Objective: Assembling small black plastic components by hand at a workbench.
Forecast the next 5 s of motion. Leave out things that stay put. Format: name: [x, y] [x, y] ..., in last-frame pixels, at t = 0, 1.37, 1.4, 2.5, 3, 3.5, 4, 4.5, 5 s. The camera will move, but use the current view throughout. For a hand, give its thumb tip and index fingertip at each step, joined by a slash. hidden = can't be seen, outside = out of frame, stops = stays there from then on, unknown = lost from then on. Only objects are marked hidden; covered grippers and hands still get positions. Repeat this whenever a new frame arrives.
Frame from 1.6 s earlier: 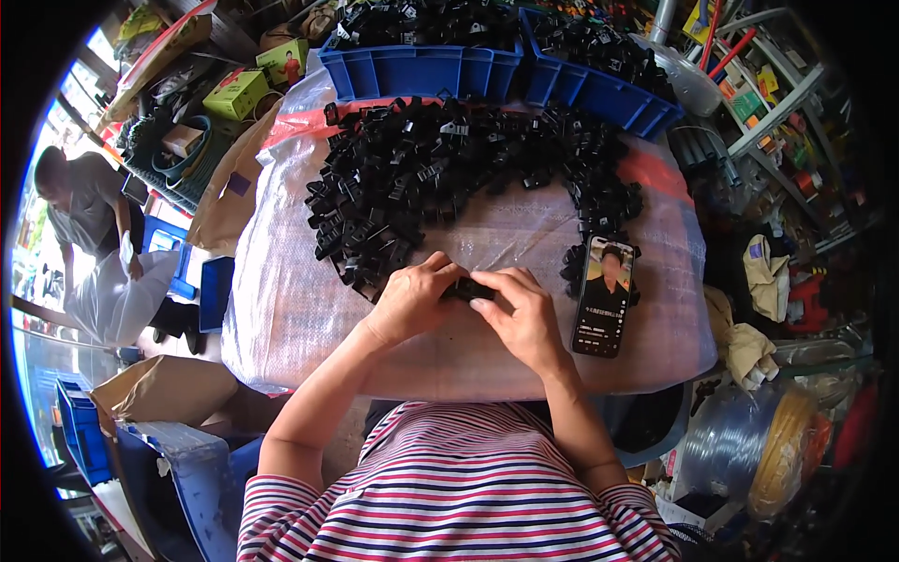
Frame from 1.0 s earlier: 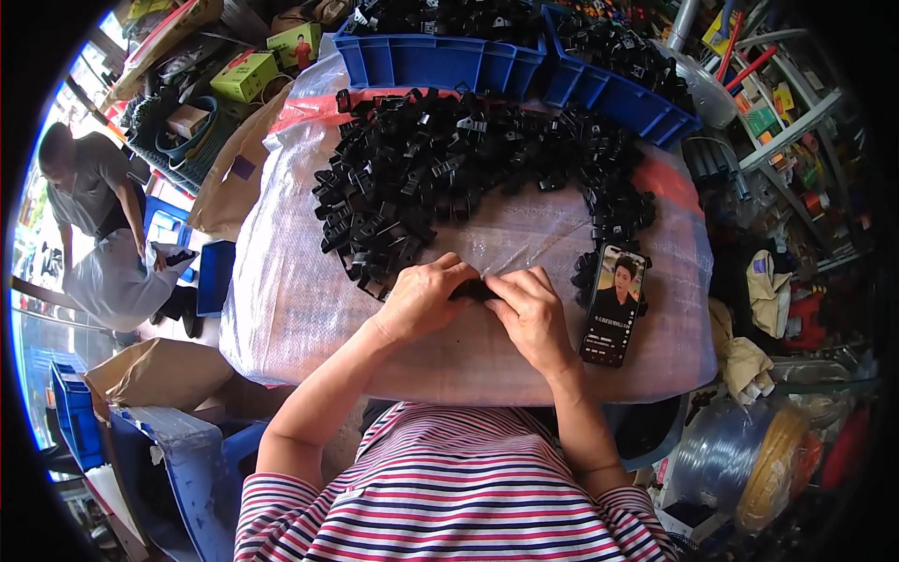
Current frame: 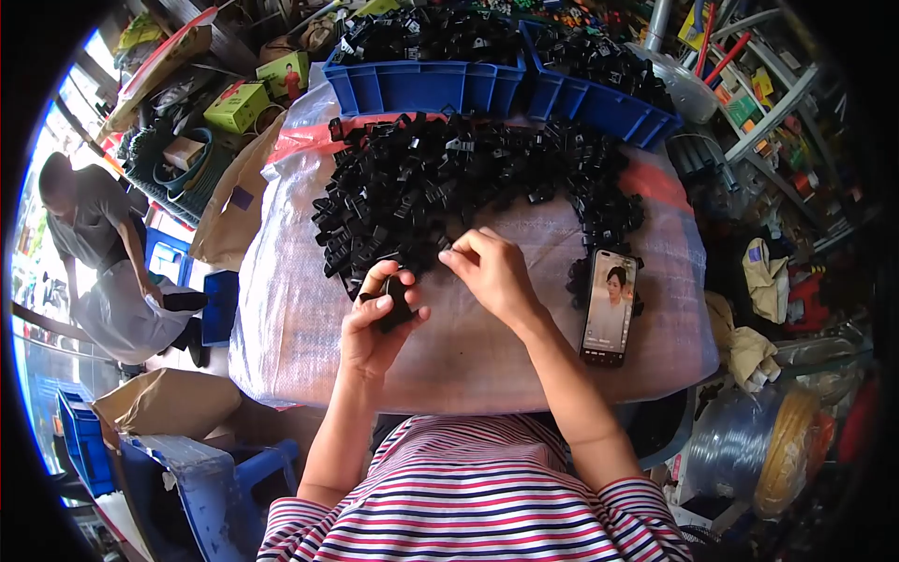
bunch of black plastic clips: [392, 302] [425, 318] [427, 317] [442, 325] [446, 329] [440, 328] [425, 323] [417, 335] [437, 326]
small black plastic clip part: hidden [496, 240] [496, 250] [509, 332] [487, 326] [461, 322] hidden hidden hidden
small black plastic clip part: hidden hidden hidden hidden hidden hidden hidden [458, 267] [446, 308]
left hand: [386, 302]/[391, 265] [415, 317]/[424, 281] [416, 319]/[424, 282] [440, 326]/[443, 296] [467, 336]/[466, 309] [452, 329]/[450, 296] [420, 319]/[414, 296] [381, 314]/[412, 284] [433, 311]/[441, 290]
right hand: [449, 255]/[462, 257] [502, 248]/[514, 234] [496, 259]/[508, 245] [502, 347]/[513, 325] [480, 340]/[492, 324] [460, 339]/[463, 324] [457, 307]/[451, 294] [456, 289]/[461, 258] [452, 324]/[448, 296]

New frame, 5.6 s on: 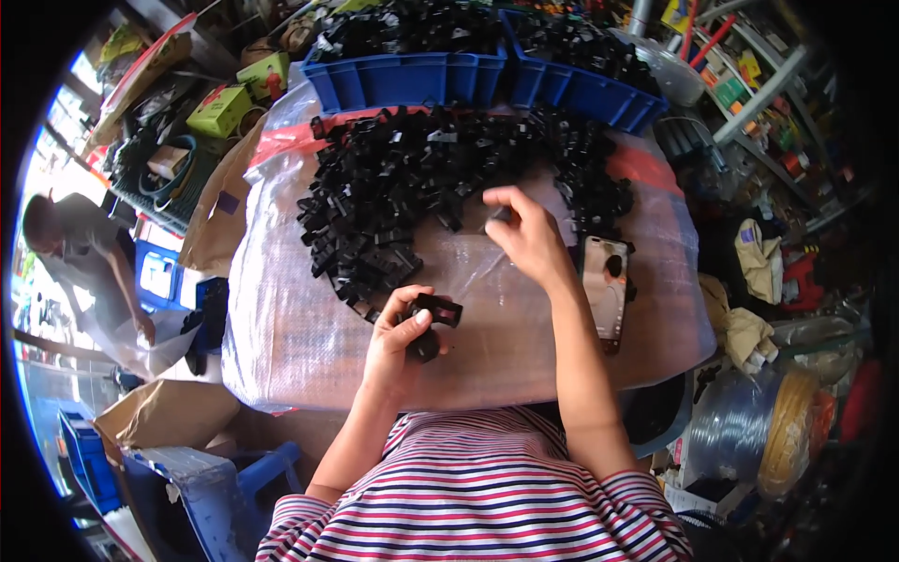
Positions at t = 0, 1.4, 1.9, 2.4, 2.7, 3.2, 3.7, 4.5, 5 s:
bunch of black plastic clips: [430, 323] [418, 322] [415, 314] [436, 301] [445, 303] [450, 295] [449, 297] [446, 294] [473, 290]
small black plastic clip part: [500, 215] [451, 320] [453, 301] [463, 297] [472, 298] hidden hidden hidden hidden
left hand: [426, 312]/[426, 292] [437, 318]/[422, 291] [390, 288]/[395, 259] [403, 279]/[406, 253] [418, 284]/[420, 257] [421, 284]/[435, 266] [423, 291]/[433, 269] [395, 281]/[435, 258] [410, 287]/[431, 267]
right hand: [492, 223]/[494, 198] [445, 332]/[446, 303] [446, 318]/[447, 285] [445, 319]/[457, 282] [453, 314]/[464, 280] [439, 321]/[470, 268] [435, 325]/[464, 271] [438, 322]/[467, 268] [469, 302]/[477, 267]

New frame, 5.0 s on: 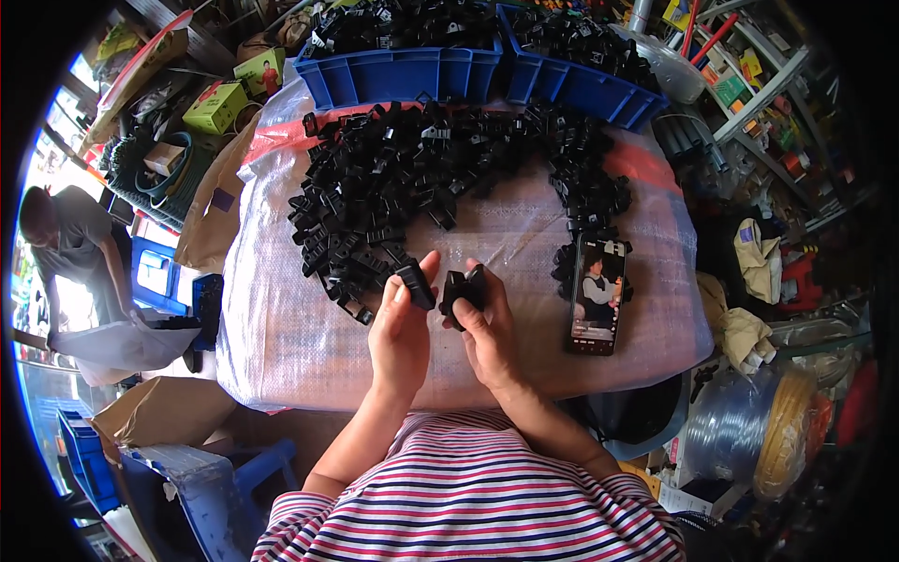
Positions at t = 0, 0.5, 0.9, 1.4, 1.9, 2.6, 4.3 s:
left hand: [398, 289]/[420, 269] [446, 303]/[443, 285] [444, 305]/[440, 287] [443, 308]/[444, 301] stops
right hand: [459, 303]/[468, 267] [462, 304]/[486, 263] [468, 298]/[488, 264] [469, 296]/[484, 264] [466, 296]/[477, 267] [464, 296]/[471, 270] [459, 298]/[470, 268]

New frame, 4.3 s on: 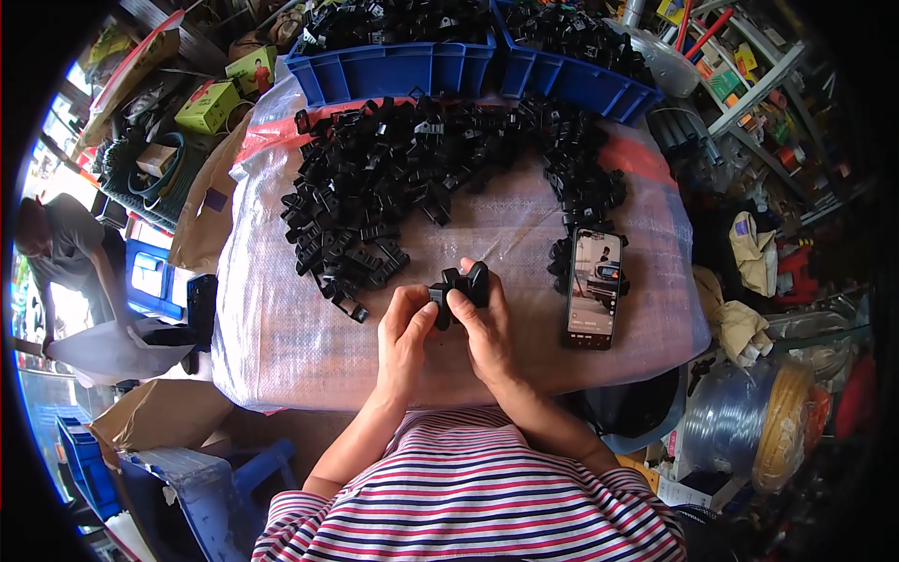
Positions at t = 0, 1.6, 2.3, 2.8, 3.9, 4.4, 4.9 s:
bunch of black plastic clips: [459, 289] [459, 290] [459, 291] [458, 290] [459, 292] [468, 278] [469, 260]
right hand: [454, 294]/[465, 263] [454, 293]/[464, 265] [454, 294]/[463, 266] [444, 301]/[467, 262] [440, 307]/[457, 264] [460, 297]/[461, 247] [462, 284]/[458, 233]

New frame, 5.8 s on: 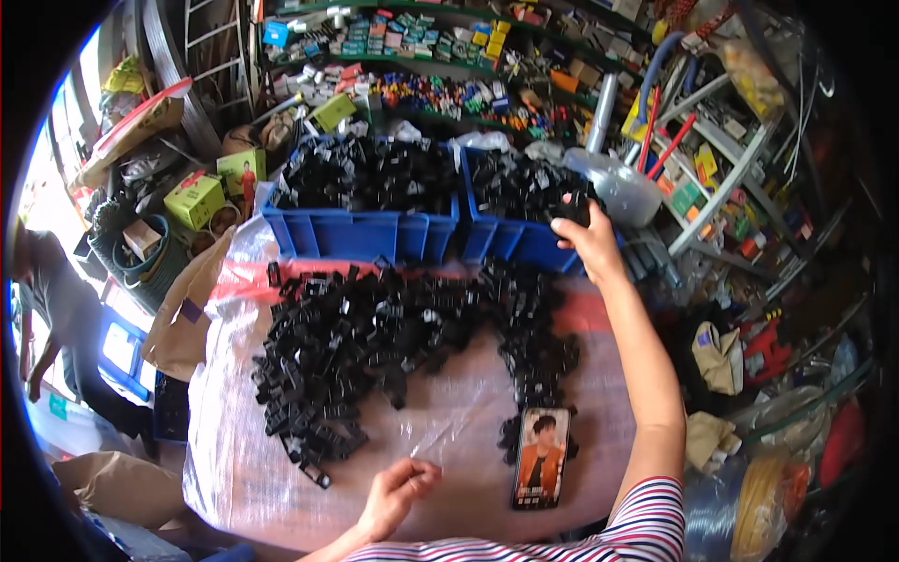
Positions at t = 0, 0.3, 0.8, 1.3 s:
bunch of black plastic clips: [570, 212] [544, 144] [537, 156] [506, 140]
right hand: [552, 228]/[560, 207] [539, 151]/[550, 131] [525, 157]/[546, 143] [499, 148]/[507, 129]

